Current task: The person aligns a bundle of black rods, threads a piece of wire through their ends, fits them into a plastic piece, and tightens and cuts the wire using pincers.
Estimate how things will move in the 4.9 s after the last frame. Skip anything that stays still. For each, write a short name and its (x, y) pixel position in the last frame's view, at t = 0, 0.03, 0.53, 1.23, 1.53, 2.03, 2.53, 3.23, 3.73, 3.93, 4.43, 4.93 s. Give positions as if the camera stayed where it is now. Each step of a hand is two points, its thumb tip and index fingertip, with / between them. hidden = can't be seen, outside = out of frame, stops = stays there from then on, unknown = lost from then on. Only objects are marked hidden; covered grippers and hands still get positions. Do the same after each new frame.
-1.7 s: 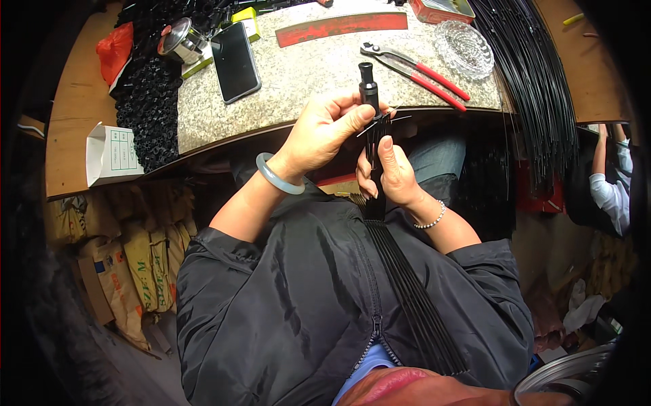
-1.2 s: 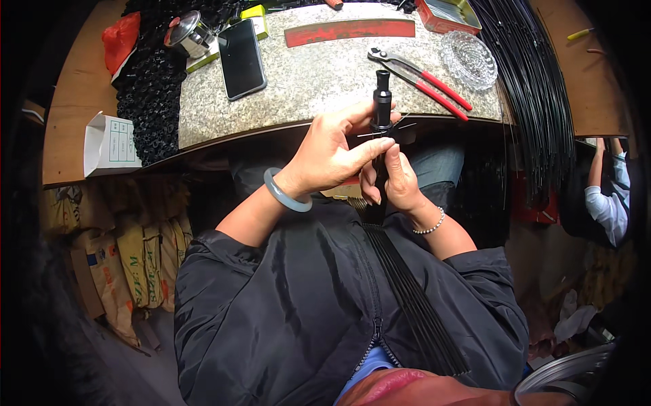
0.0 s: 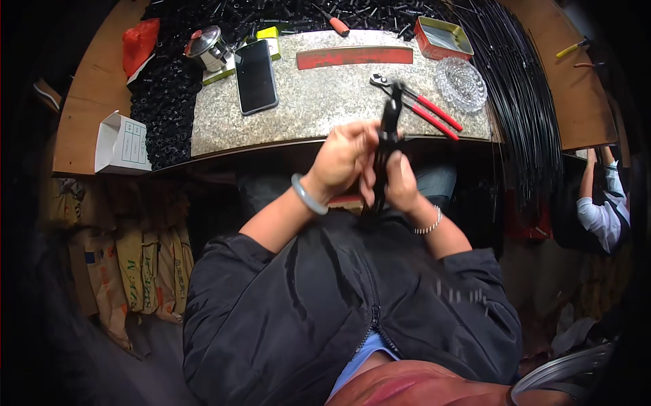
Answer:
black rod bundle wired to a plastic hub: (382, 178) (380, 175) (382, 119) (359, 132) (355, 132) (354, 134) (352, 136) (352, 138) (350, 140) (352, 141) (348, 140) (347, 135)
left hand: (370, 146)/(391, 143) (366, 133)/(391, 132) (358, 93)/(372, 81) (361, 115)/(363, 98) (359, 112)/(359, 98) (356, 114)/(358, 96) (351, 112)/(352, 99) (351, 113)/(356, 99) (342, 112)/(341, 97) (351, 114)/(351, 99) (345, 113)/(346, 99) (338, 110)/(346, 98)
right hand: (397, 149)/(371, 183) (396, 142)/(369, 176) (394, 117)/(363, 137) (371, 133)/(365, 126) (362, 134)/(361, 122) (365, 129)/(359, 120) (360, 124)/(350, 120) (357, 126)/(348, 116) (359, 129)/(354, 122) (360, 129)/(353, 127) (355, 129)/(351, 123) (357, 127)/(354, 119)

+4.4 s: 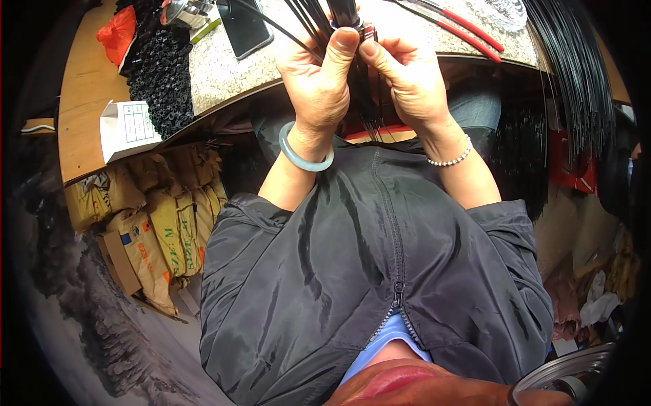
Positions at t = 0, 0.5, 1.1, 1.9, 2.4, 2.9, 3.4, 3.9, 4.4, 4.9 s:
black rod bundle wired to a plastic hub: (355, 63) (353, 58) (356, 57) (355, 61) (354, 63) (356, 63) (358, 63) (360, 65) (360, 62) (333, 48)
left hand: (341, 30)/(342, 15) (331, 28)/(344, 15) (332, 26)/(345, 7) (333, 27)/(351, 17) (335, 28)/(349, 19) (328, 38)/(345, 13) (327, 39)/(344, 21) (335, 33)/(350, 23) (336, 40)/(363, 13) (378, 31)/(388, 15)
right hand: (362, 48)/(357, 43) (364, 46)/(360, 38) (362, 48)/(362, 49) (362, 57)/(362, 54) (359, 51)/(357, 44) (369, 49)/(364, 47) (368, 53)/(363, 50) (368, 50)/(360, 42) (367, 50)/(356, 39) (337, 105)/(342, 61)

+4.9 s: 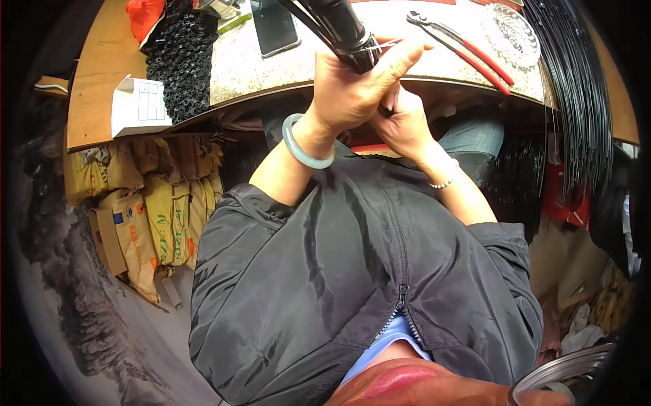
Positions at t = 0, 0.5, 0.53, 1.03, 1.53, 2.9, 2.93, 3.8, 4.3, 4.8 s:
black rod bundle wired to a plastic hub: (361, 61) (370, 64) (369, 65) (328, 63) (308, 78) (301, 93) (302, 91) (314, 79) (299, 86) (308, 83)
left hand: (408, 53)/(418, 39) (411, 53)/(417, 28) (410, 54)/(416, 29) (378, 55)/(384, 29) (363, 77)/(371, 48) (364, 74)/(372, 47) (369, 72)/(377, 45) (368, 65)/(380, 35) (356, 70)/(367, 38) (363, 61)/(373, 32)
right hand: (354, 115)/(366, 74) (390, 73)/(406, 59) (391, 73)/(406, 62) (412, 79)/(420, 58) (493, 349)/(512, 279) outside outside unknown

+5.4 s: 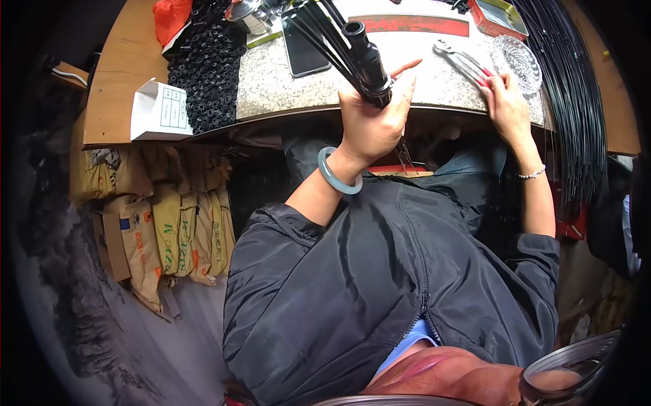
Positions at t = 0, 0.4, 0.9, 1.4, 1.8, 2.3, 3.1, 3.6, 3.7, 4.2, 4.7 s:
black rod bundle wired to a plastic hub: (377, 91) (376, 81) (381, 91) (386, 100) (389, 102) (389, 99) (389, 90) (405, 103) (406, 104) (377, 81) (383, 87)
red-handled pincers: (470, 67) (475, 114) (466, 115) (456, 146) (454, 160) (449, 139) (467, 127) (481, 78) (486, 81) (470, 112) (465, 109)
left hand: (409, 78)/(414, 67) (399, 69)/(401, 74) (409, 80)/(413, 80) (417, 85)/(422, 71) (419, 94)/(426, 84) (419, 94)/(428, 79) (418, 92)/(428, 76) (441, 93)/(440, 81) (435, 94)/(435, 84) (408, 65)/(414, 54) (412, 70)/(418, 61)
right hand: (484, 89)/(489, 82) (495, 146)/(500, 122) (492, 150)/(504, 133) (486, 198)/(490, 186) (478, 224)/(461, 189) (463, 192)/(457, 141) (487, 163)/(494, 153) (429, 119)/(442, 88) (434, 119)/(445, 99) (490, 142)/(494, 121) (497, 138)/(509, 131)

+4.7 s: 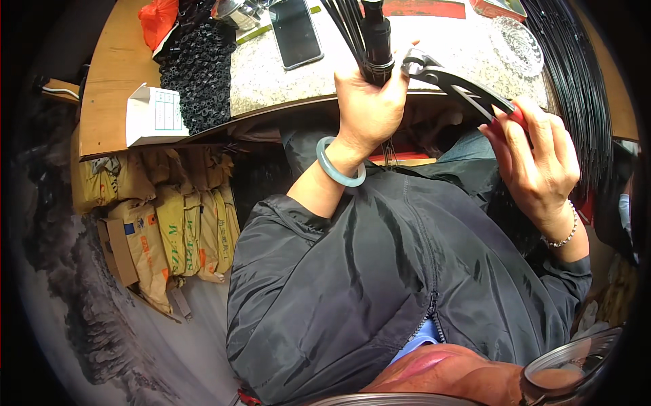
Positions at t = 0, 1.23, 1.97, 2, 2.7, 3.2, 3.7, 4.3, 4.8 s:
black rod bundle wired to a plastic hub: (377, 73) (384, 84) (399, 83) (393, 79) (366, 76) (412, 93) (407, 98) (398, 90) (349, 65)
red-handled pincers: (466, 93) (455, 137) (453, 119) (452, 115) (504, 32) (468, 135) (462, 186) (448, 176) (448, 60)
left hand: (407, 54)/(413, 44) (421, 68)/(427, 60) (428, 69)/(434, 70) (419, 67)/(424, 65) (408, 63)/(408, 47) (447, 84)/(456, 76) (434, 92)/(446, 77) (431, 89)/(438, 64) (388, 41)/(397, 32)
right hand: (501, 123)/(514, 116) (464, 201)/(451, 154) (460, 145)/(459, 161) (460, 139)/(461, 151) (516, 44)/(519, 39) (457, 86)/(469, 75) (432, 113)/(444, 91) (414, 99)/(428, 82) (465, 108)/(447, 85)

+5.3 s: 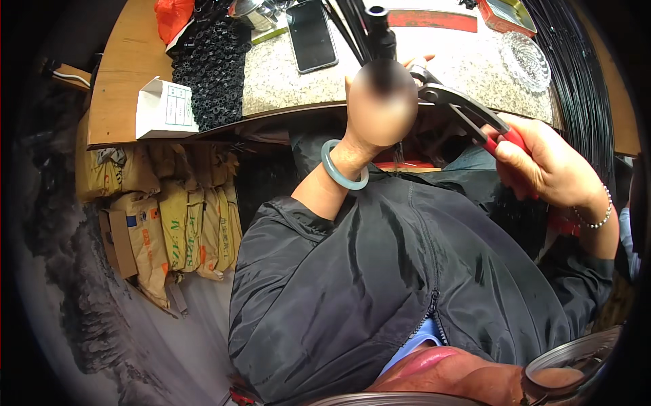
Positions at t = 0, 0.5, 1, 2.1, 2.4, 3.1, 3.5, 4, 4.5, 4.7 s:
black rod bundle wired to a plastic hub: (380, 77) (380, 72) (304, 71) hidden hidden hidden hidden hidden hidden hidden
red-handled pincers: (470, 113) (470, 113) (464, 83) (478, 82) stops
bundle of thin black rods: hidden hidden hidden (416, 169) (457, 114) (479, 136) (491, 181) (498, 193) (512, 153) (511, 147)
single thin black rod: hidden hidden hidden hidden hidden hidden (483, 151) (461, 113) (467, 120) (466, 117)
left hand: (414, 67)/(429, 70) (419, 63)/(430, 52) (332, 34)/(348, 20) (240, 93)/(236, 86) (235, 100)/(231, 93) (335, 70)/(354, 54) (473, 151)/(474, 144) (451, 123)/(458, 114) (462, 130)/(472, 123) (459, 126)/(469, 119)
right hand: (491, 140)/(493, 153) (483, 140)/(474, 131) (481, 100)/(485, 79) (431, 138)/(437, 137) (436, 124)/(432, 120) (494, 147)/(463, 99) (596, 251)/(555, 191) (596, 237)/(590, 210) (586, 167)/(542, 107) (573, 154)/(531, 99)

